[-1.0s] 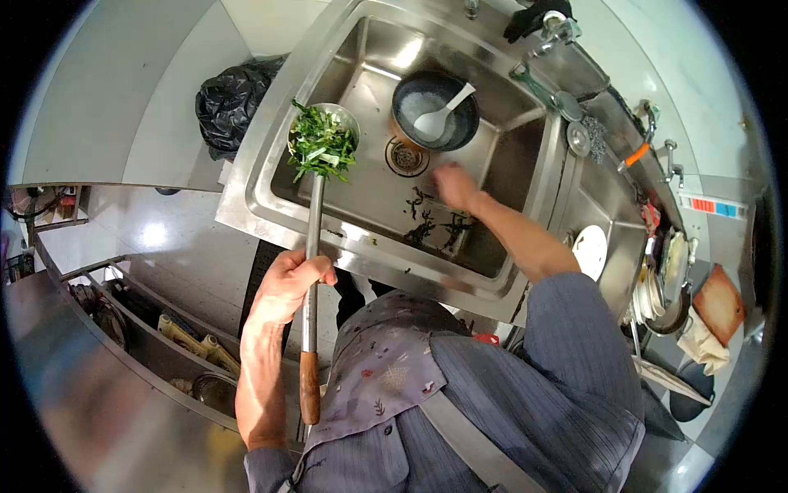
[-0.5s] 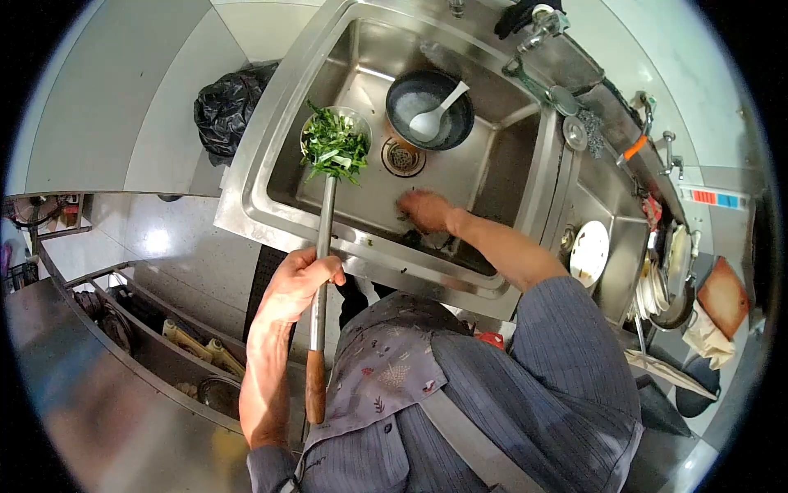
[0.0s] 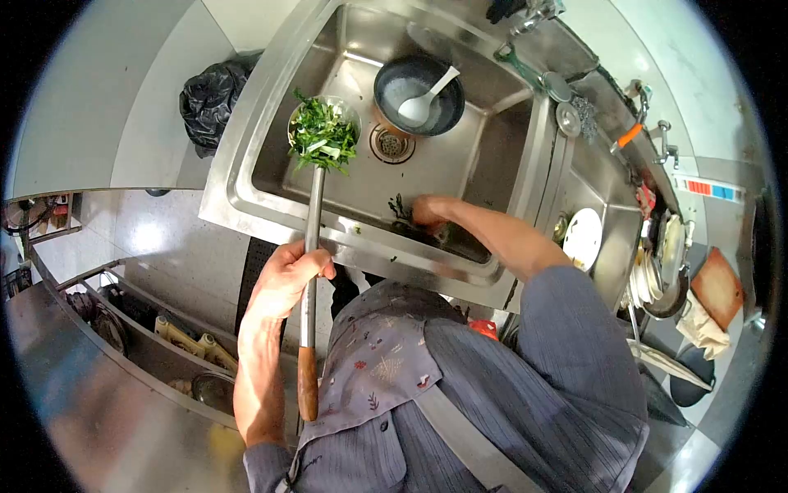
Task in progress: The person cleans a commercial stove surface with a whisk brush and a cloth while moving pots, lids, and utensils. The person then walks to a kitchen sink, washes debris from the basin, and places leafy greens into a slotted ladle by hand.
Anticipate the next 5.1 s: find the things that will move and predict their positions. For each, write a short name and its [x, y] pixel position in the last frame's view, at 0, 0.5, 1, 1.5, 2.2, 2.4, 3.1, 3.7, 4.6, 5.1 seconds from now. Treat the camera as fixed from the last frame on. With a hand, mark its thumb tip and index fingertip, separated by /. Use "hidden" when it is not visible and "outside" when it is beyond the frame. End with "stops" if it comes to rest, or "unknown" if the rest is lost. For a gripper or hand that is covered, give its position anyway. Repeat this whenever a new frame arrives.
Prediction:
long wooden-handled slotted ladle with greens: [313, 224] [314, 221] [314, 221] [313, 226] [324, 231] [326, 233] [322, 239] [327, 234] [340, 235] [325, 239]
small clump of leafy green scraps: [408, 221] [404, 221] [408, 228] [406, 226] [405, 225] [414, 225] [413, 225] [413, 229] [334, 121] hidden
left hand: [324, 256]/[330, 269] [325, 255]/[329, 269] [325, 255]/[328, 267] [326, 258]/[332, 272] [336, 267]/[341, 281] [336, 273]/[342, 286] [338, 272]/[344, 284] [341, 267]/[347, 279] [354, 266]/[356, 277] [339, 274]/[342, 286]
right hand: [425, 218]/[429, 220] [421, 213]/[427, 217] [365, 194]/[373, 184] [393, 254]/[390, 215] [395, 210]/[387, 201] [419, 203]/[415, 199] [406, 226]/[408, 223] [404, 233]/[398, 229] [349, 126]/[346, 117] [453, 108]/[464, 108]

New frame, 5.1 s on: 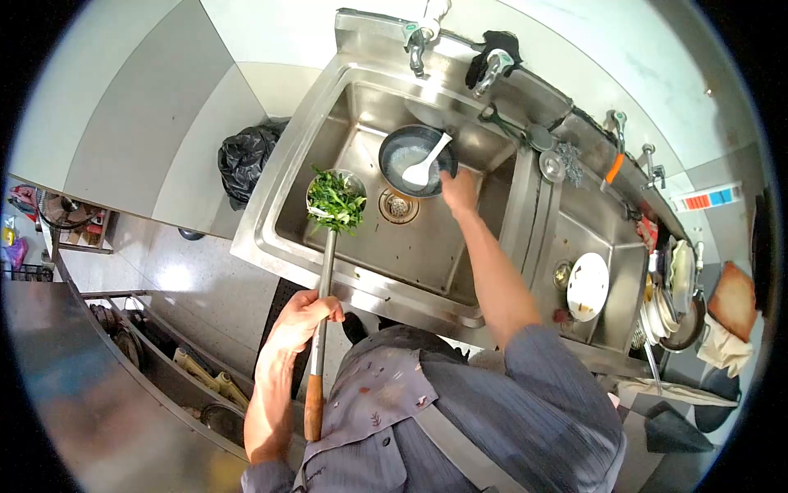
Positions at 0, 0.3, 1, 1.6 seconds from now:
right hand: [447, 170]/[457, 169] [430, 188]/[423, 194] [433, 189]/[427, 188] [441, 189]/[438, 190]

